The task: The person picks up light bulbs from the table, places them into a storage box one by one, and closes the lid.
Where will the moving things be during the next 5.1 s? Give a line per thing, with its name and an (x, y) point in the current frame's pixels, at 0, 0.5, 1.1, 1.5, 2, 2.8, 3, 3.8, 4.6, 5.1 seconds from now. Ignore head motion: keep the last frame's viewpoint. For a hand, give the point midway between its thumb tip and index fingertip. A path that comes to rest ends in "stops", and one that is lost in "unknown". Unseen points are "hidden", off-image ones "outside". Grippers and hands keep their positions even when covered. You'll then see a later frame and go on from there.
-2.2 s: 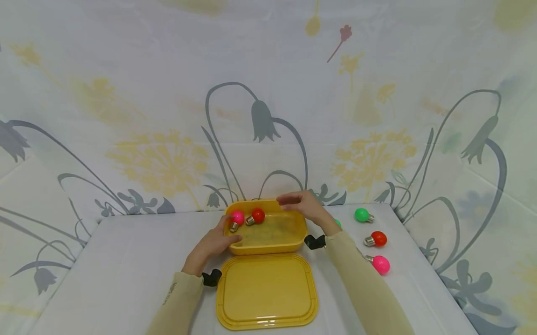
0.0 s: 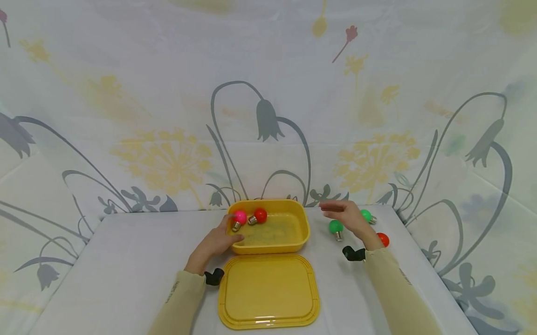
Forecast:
green light bulb: (336, 228) (336, 228) (336, 228) (335, 228) (335, 227) (334, 228) (334, 228) (335, 225) (334, 221) (331, 217)
right hand: (324, 208) (333, 214) (333, 221) (333, 223) (333, 223) (333, 224) (333, 224) (334, 222) (333, 218) (330, 213)

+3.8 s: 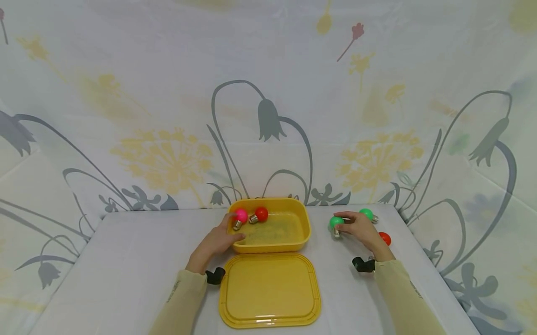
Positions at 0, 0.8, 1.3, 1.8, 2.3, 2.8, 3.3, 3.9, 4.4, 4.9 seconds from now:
green light bulb: (336, 224) (336, 220) (332, 216) (324, 212) (317, 209) (311, 207) (305, 207) (298, 206) (293, 203) (288, 200)
right hand: (336, 221) (335, 217) (331, 213) (324, 209) (316, 206) (310, 204) (304, 205) (297, 203) (293, 201) (288, 198)

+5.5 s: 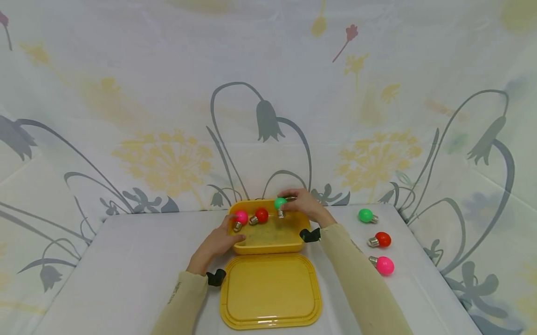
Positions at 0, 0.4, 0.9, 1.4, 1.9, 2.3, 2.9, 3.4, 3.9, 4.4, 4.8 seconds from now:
green light bulb: (280, 205) (278, 207) (279, 210) (279, 211) (278, 212) (279, 213) (278, 215) (278, 215) (276, 217) stops
right hand: (281, 202) (280, 205) (281, 208) (282, 208) (280, 210) stops

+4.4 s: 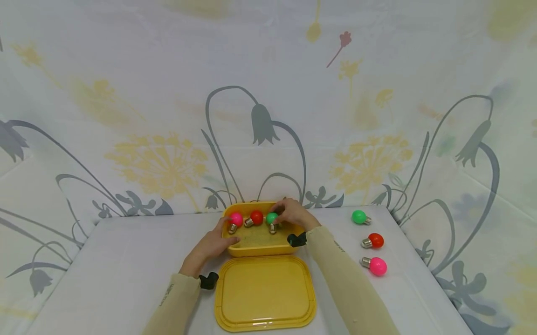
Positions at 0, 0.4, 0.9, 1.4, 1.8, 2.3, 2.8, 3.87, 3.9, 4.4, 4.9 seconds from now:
right hand: (274, 216) (274, 214) (274, 209) (274, 206) (279, 205) (291, 205) (305, 207) (342, 228) (343, 228) (359, 237) (372, 251)

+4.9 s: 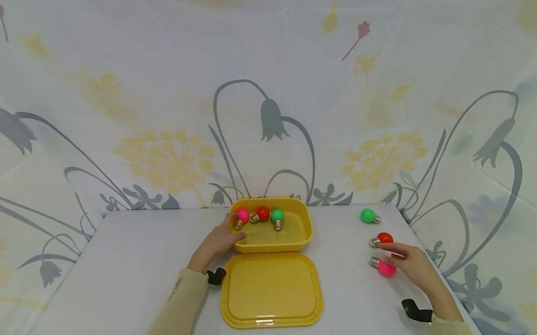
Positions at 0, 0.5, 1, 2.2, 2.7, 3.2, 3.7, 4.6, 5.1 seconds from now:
pink light bulb: (385, 267) (385, 265) (383, 265) (374, 257) (369, 253) (359, 248) (348, 245) (331, 237) (325, 231)
right hand: (381, 252) (382, 262) (379, 262) (372, 254) (367, 251) (357, 246) (346, 243) (331, 235) (324, 229)

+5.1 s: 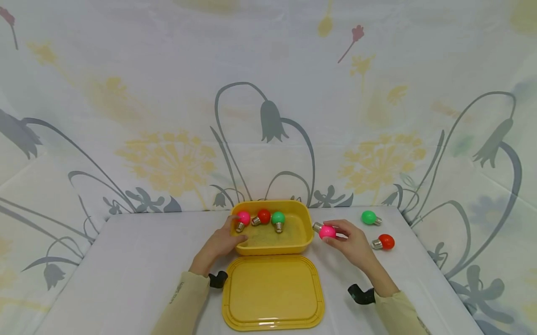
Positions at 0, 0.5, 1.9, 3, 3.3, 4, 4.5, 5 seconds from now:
pink light bulb: (326, 232) (321, 223) (311, 213) (304, 210) (302, 209) (298, 208) (293, 204) (289, 203)
right hand: (325, 231) (321, 223) (312, 213) (304, 209) (303, 208) (297, 207) (294, 202) (290, 201)

